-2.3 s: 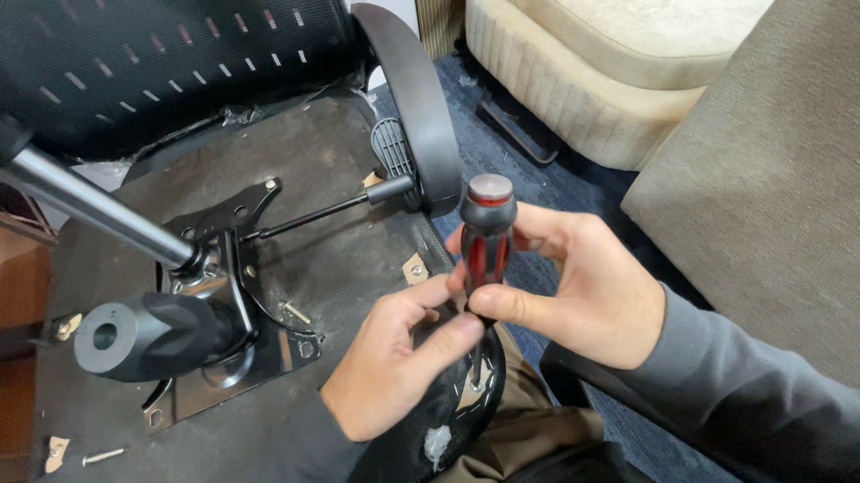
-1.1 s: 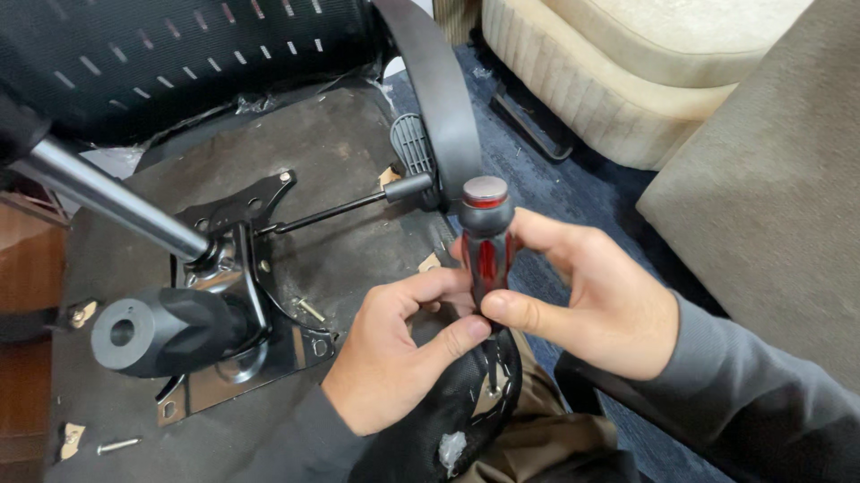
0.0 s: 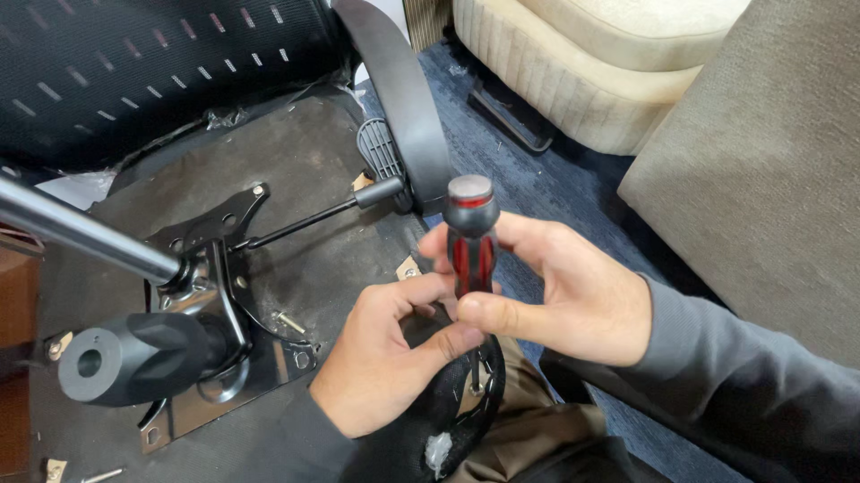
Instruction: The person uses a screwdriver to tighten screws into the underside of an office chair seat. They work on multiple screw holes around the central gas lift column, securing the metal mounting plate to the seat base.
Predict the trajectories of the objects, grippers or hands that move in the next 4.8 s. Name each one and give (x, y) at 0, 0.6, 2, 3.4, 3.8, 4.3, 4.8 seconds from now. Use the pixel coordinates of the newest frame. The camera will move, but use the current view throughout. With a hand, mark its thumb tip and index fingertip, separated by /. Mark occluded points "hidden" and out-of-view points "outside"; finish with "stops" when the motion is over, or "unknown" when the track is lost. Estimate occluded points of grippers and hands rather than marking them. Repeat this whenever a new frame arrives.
left hand: (483, 334)/(486, 306) (488, 352)/(483, 320) (474, 320)/(482, 282) (480, 352)/(472, 312) (485, 348)/(479, 317) (485, 351)/(480, 316) (474, 331)/(478, 308)
right hand: (466, 311)/(436, 248) (467, 324)/(456, 263) (469, 301)/(452, 228) (443, 323)/(441, 243) (463, 321)/(446, 251) (459, 324)/(446, 247) (469, 313)/(437, 241)

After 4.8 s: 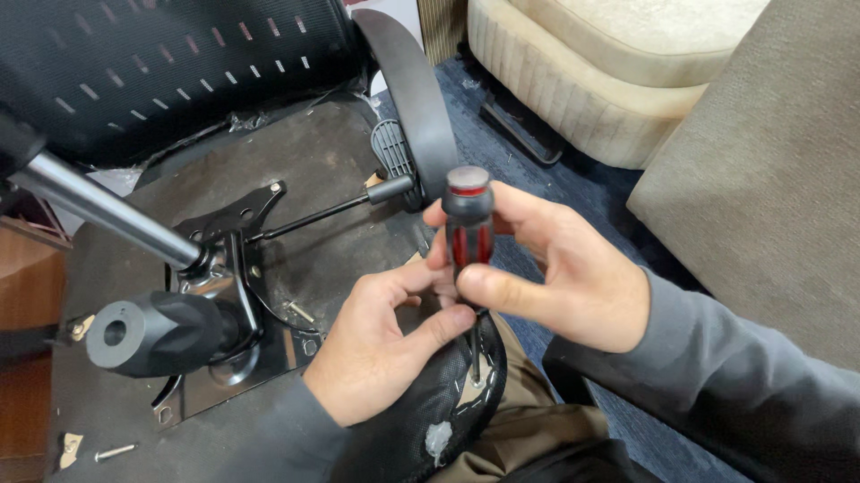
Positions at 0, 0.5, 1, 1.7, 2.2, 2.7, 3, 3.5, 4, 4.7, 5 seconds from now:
red and black screwdriver: (470, 252) (465, 253) (451, 257) (459, 254) (471, 257) (461, 262) (463, 252) (466, 267) (469, 263) (464, 271) (457, 272)
left hand: (475, 315)/(479, 295) (470, 318)/(483, 282) (470, 325)/(471, 293) (471, 328)/(485, 291) (481, 324)/(487, 286) (476, 321)/(474, 292) (466, 317)/(488, 272) (477, 323)/(485, 286) (452, 319)/(466, 283) (477, 333)/(460, 318) (478, 334)/(478, 298)
right hand: (470, 291)/(441, 226) (467, 290)/(437, 227) (456, 297)/(432, 240) (451, 296)/(432, 228) (447, 300)/(440, 227) (443, 310)/(429, 229) (447, 293)/(432, 221) (451, 316)/(425, 228) (459, 301)/(418, 245) (455, 325)/(417, 264) (445, 325)/(418, 271)

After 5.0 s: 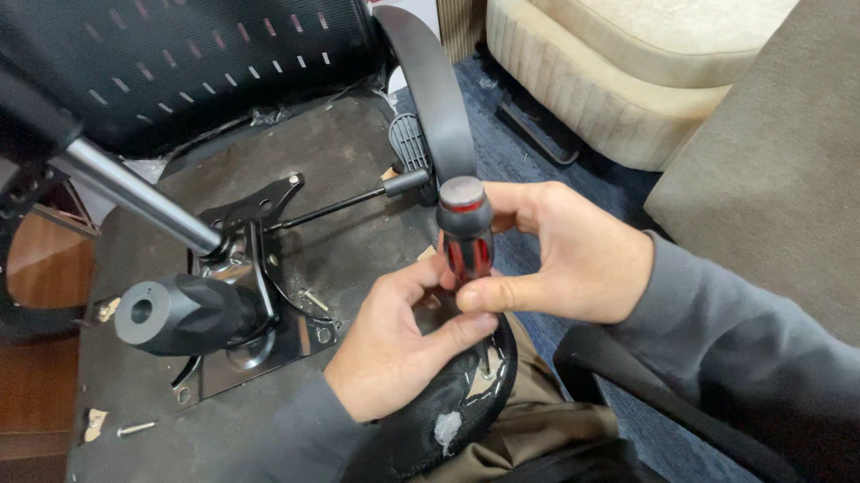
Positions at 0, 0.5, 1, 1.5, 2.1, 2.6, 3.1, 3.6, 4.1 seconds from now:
red and black screwdriver: (470, 259) (460, 256) (454, 252) (483, 255) (490, 251) (492, 257) (489, 250) (479, 249) (464, 242)
left hand: (490, 321)/(490, 286) (475, 323)/(482, 284) (459, 311)/(463, 289) (475, 323)/(490, 272) (493, 320)/(491, 292) (487, 322)/(495, 273) (480, 319)/(489, 259) (479, 318)/(495, 278) (483, 309)/(480, 288)
right hand: (458, 309)/(433, 256) (472, 300)/(435, 237) (474, 285)/(440, 234) (461, 305)/(444, 254) (458, 304)/(449, 248) (481, 301)/(444, 242) (485, 284)/(454, 235) (476, 293)/(444, 224) (475, 279)/(459, 240)

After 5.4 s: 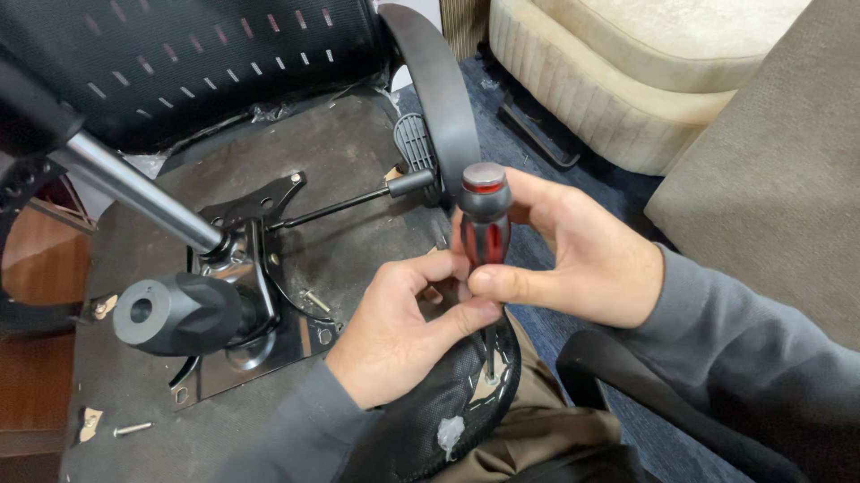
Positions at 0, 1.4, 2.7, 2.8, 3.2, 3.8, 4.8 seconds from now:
red and black screwdriver: (486, 248) (500, 247) (505, 250) (516, 251) (507, 253) (503, 259) (499, 246)
left hand: (497, 314)/(499, 288) (479, 303)/(495, 270) (494, 314)/(508, 268) (508, 332)/(512, 293) (486, 310)/(498, 274) (509, 321)/(503, 299) (486, 310)/(495, 298)
right hand: (478, 291)/(454, 229) (487, 292)/(469, 232) (504, 294)/(494, 227) (496, 300)/(497, 216) (503, 296)/(485, 224) (489, 306)/(477, 220) (490, 286)/(469, 237)

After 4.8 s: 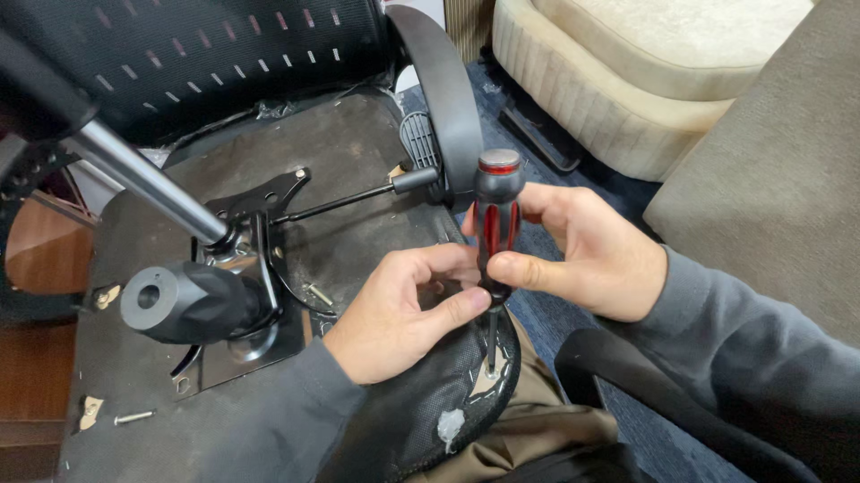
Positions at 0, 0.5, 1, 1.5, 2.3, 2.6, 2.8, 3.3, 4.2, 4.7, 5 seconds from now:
red and black screwdriver: (497, 239) (508, 237) (505, 246) (502, 244) (480, 237) (472, 249) (480, 242) (514, 242) (517, 246) (506, 238) (507, 236)
left hand: (485, 302)/(493, 290) (504, 315)/(494, 302) (504, 313)/(498, 287) (501, 307)/(504, 269) (485, 290)/(475, 254) (461, 298)/(476, 271) (486, 301)/(473, 262) (492, 299)/(503, 268) (495, 300)/(511, 275) (497, 304)/(507, 270) (505, 307)/(508, 274)
right hand: (489, 278)/(468, 230) (493, 278)/(480, 233) (483, 290)/(477, 213) (469, 289)/(472, 210) (471, 276)/(474, 191) (478, 288)/(458, 235) (468, 285)/(467, 208) (513, 280)/(474, 228) (513, 279)/(476, 235) (502, 278)/(480, 224) (504, 278)/(477, 217)

